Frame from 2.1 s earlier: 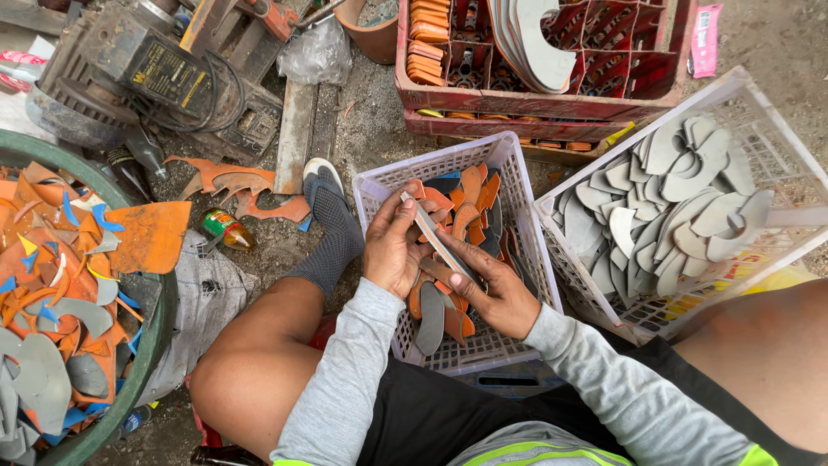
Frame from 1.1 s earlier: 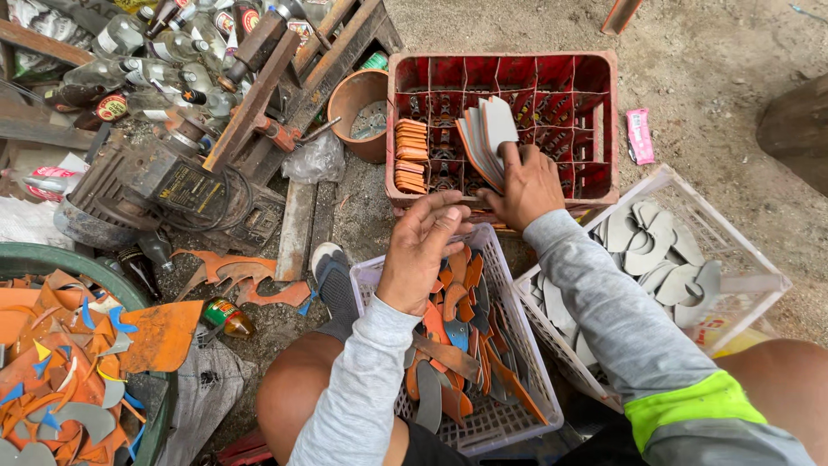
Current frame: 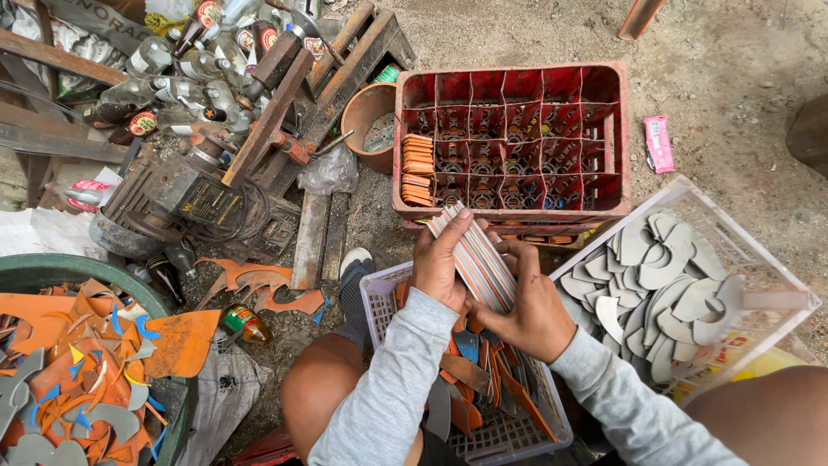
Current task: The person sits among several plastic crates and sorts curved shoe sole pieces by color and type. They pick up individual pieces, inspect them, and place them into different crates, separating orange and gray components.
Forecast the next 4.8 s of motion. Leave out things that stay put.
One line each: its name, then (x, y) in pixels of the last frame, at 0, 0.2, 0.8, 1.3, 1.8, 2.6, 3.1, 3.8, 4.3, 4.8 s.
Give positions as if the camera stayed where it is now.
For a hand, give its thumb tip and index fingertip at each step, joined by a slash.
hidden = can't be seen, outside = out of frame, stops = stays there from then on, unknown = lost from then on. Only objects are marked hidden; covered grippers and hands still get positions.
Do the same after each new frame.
thick stack of gray and orange sole pieces: (476, 259) (479, 269) (472, 271) (448, 211) (428, 210) (431, 96) (428, 93) (442, 95) (409, 37) (402, 28)
left hand: (464, 211)/(467, 212) (465, 218)/(480, 221) (454, 217)/(465, 209) (462, 226)/(441, 192) (437, 228)/(429, 213) (415, 131)/(419, 77) (411, 127)/(416, 75) (425, 126)/(432, 77) (407, 65)/(381, 35) (418, 52)/(373, 27)
right hand: (471, 302)/(503, 244) (475, 326)/(502, 242) (470, 337)/(488, 235) (468, 271)/(464, 192) (462, 263)/(440, 191) (573, 256)/(608, 184) (573, 257)/(600, 188) (578, 254)/(601, 186) (573, 257)/(588, 193) (578, 257)/(586, 195)

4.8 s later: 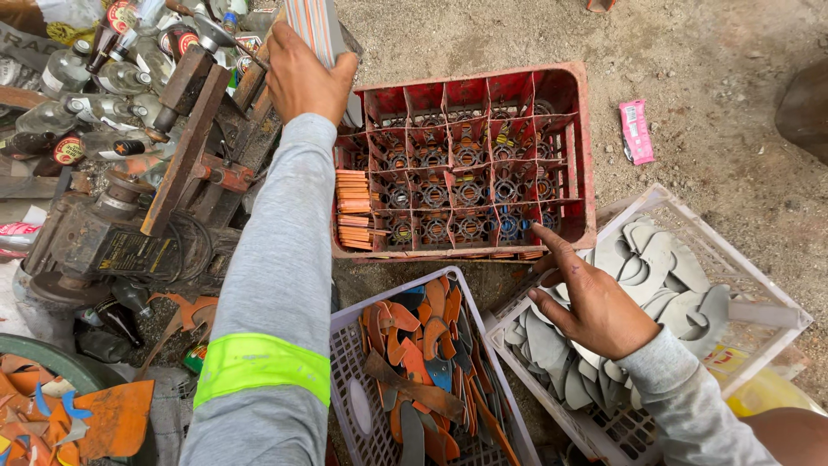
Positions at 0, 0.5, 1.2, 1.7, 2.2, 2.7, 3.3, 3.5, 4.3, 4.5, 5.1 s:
thick stack of gray and orange sole pieces: (314, 32) (317, 37) (336, 63) (336, 125) (336, 125) hidden hidden hidden hidden hidden hidden
small stack of orange and gray sole pieces: hidden hidden hidden hidden hidden hidden hidden hidden (429, 414) (437, 414) (427, 396)
left hand: (344, 55)/(285, 30) (342, 69)/(298, 55) (363, 82)/(302, 64) (322, 234)/(319, 204) (399, 369)/(387, 338) (441, 408)/(445, 394) (467, 409)/(468, 409) (467, 406)/(466, 408) (400, 402)/(401, 377) (407, 400)/(410, 365) (409, 378)/(411, 348)
right hand: (534, 296)/(541, 224) (494, 275)/(493, 234) (428, 233)/(424, 202) (432, 230)/(430, 195) (474, 275)/(468, 241) (512, 404)/(507, 390) (493, 396)/(492, 375) (494, 396)/(491, 375) (448, 440)/(448, 417) (454, 426)/(444, 407) (425, 451)/(429, 389)

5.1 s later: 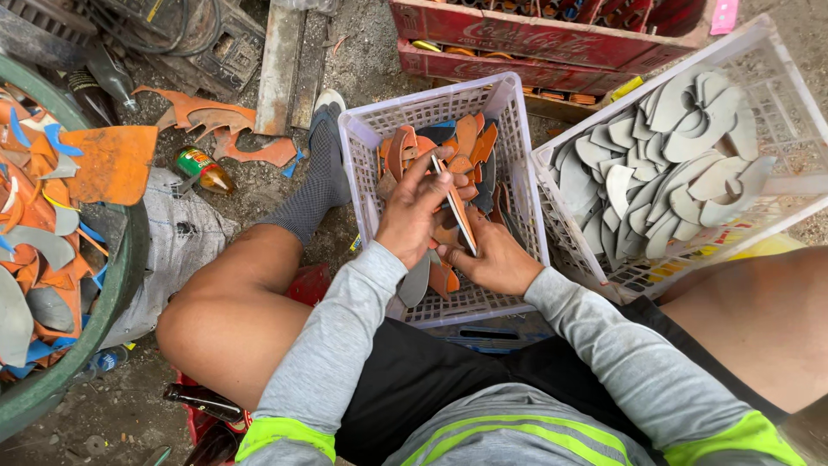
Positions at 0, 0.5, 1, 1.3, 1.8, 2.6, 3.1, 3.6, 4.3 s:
small stack of orange and gray sole pieces: (455, 207) (371, 188) (345, 179) (358, 185) (438, 194) (425, 208) (414, 190) (416, 195) (433, 210)
curved gray sole piece: hidden hidden hidden hidden (460, 246) (438, 183) hidden hidden hidden
left hand: (445, 179)/(448, 157) (323, 134)/(342, 117) (303, 131)/(317, 114) (325, 135)/(335, 124) (452, 193)/(456, 173) (411, 147)/(419, 136) (395, 144)/(410, 142) (392, 150)/(405, 142) (414, 153)/(428, 139)
right hand: (445, 258)/(454, 209) (426, 267)/(433, 262) (366, 222)/(375, 230) (386, 219)/(400, 228) (489, 200)/(490, 190) (457, 222)/(451, 199) (427, 231)/(423, 185) (422, 245)/(419, 188) (441, 233)/(445, 179)

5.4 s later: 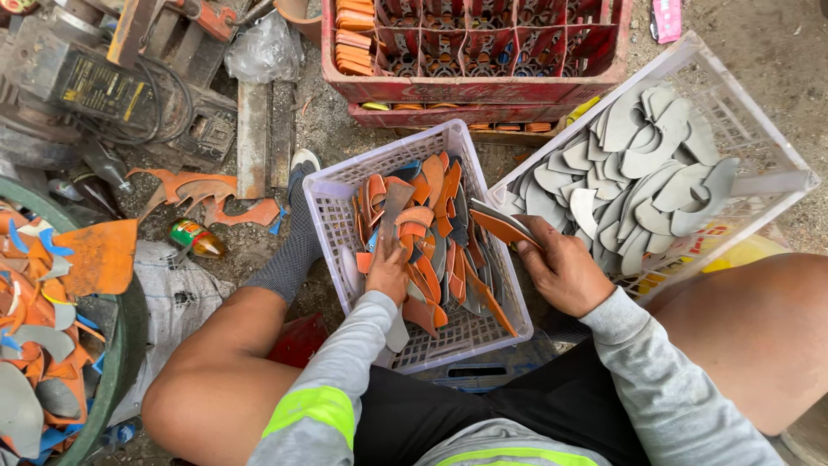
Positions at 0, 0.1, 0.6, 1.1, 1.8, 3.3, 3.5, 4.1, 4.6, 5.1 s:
small stack of orange and gray sole pieces: (502, 224) (502, 224) (486, 228) (493, 204) (422, 250) (463, 15) (472, 30) stops
long orange strip: (488, 298) (488, 298) (488, 298) (488, 298) (488, 298) (488, 298) (488, 298) (417, 334) (430, 307) (424, 321)
left hand: (404, 281)/(399, 267) (411, 279)/(405, 274) (456, 254)/(440, 241) (420, 257)/(426, 252) (400, 231)/(407, 211) (351, 205)/(363, 196) (370, 207)/(371, 199) (438, 299)/(438, 295) (481, 294)/(464, 275) (423, 287)/(425, 283)
right hand: (524, 246)/(517, 223) (523, 243)/(515, 219) (509, 249)/(500, 223) (515, 225)/(515, 216) (443, 283)/(430, 239) (464, 36)/outside (468, 66)/(474, 10) (528, 253)/(524, 233) (509, 257)/(505, 236) (461, 282)/(459, 259)

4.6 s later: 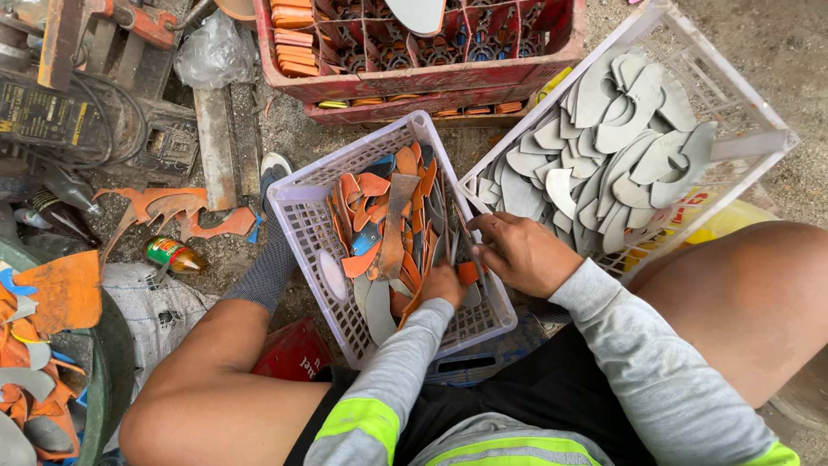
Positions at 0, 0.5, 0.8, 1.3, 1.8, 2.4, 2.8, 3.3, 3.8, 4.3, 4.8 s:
pair of curved gray sole pieces: hidden (415, 274) (379, 226) (412, 219) (385, 253) (374, 242) (267, 232) (205, 251) (270, 245) (345, 211) (366, 253)
curved orange sole piece: hidden hidden hidden hidden hidden hidden hidden hidden (408, 215) (394, 234) (406, 212)
left hand: (465, 281)/(446, 264) (398, 286)/(401, 280) (370, 251)/(373, 232) (395, 231)/(397, 214) (356, 220)/(370, 198) (353, 213)/(357, 190) (271, 206)/(259, 166) (221, 219)/(205, 183) (282, 209)/(269, 181) (348, 202)/(347, 195) (343, 208)/(352, 190)
right hand: (479, 249)/(475, 227) (434, 279)/(430, 255) (473, 203)/(468, 186) (435, 256)/(425, 224) (408, 300)/(398, 257) (412, 287)/(397, 240) (351, 250)/(337, 213) (362, 213)/(378, 215) (407, 232)/(420, 227) (416, 253)/(413, 248) (425, 243)/(413, 228)

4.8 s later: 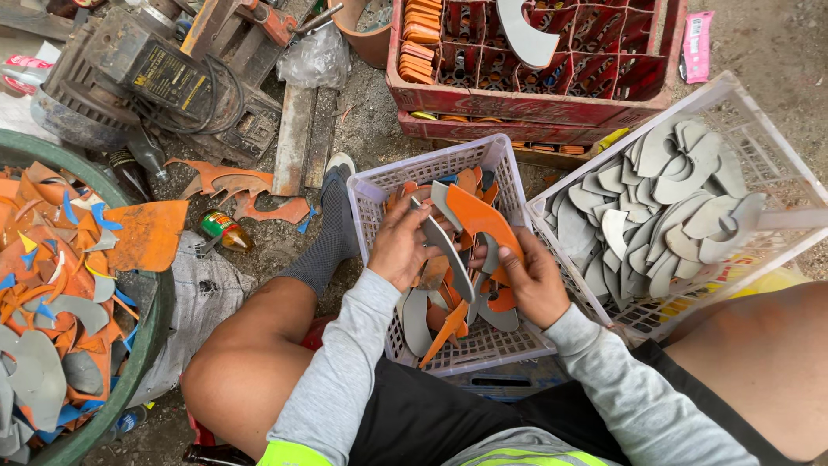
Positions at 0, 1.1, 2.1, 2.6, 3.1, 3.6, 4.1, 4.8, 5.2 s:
pair of curved gray sole pieces: (445, 249) (441, 253) (519, 34) (538, 56) stops
curved orange sole piece: (484, 220) (444, 255) hidden hidden hidden hidden hidden hidden hidden
curved gray sole piece: hidden hidden hidden hidden hidden (495, 261) (560, 213) (527, 191) (508, 221)
curved light gray sole piece: hidden hidden hidden hidden hidden hidden hidden (475, 234) (504, 224)
left hand: (422, 208)/(431, 194) (419, 205)/(431, 190) (417, 203)/(426, 195) (459, 234)/(458, 227) (474, 279)/(466, 274) (491, 269)/(490, 262) (492, 332)/(514, 304) (448, 242)/(455, 231) (499, 286)/(505, 263)
right hand: (499, 250)/(484, 237) (452, 309)/(452, 257) (518, 41)/(529, 25) (519, 152)/(528, 127) (519, 292)/(523, 277) (515, 273)/(510, 247) (580, 222)/(583, 217) (543, 223)/(537, 215) (509, 253)/(509, 237)

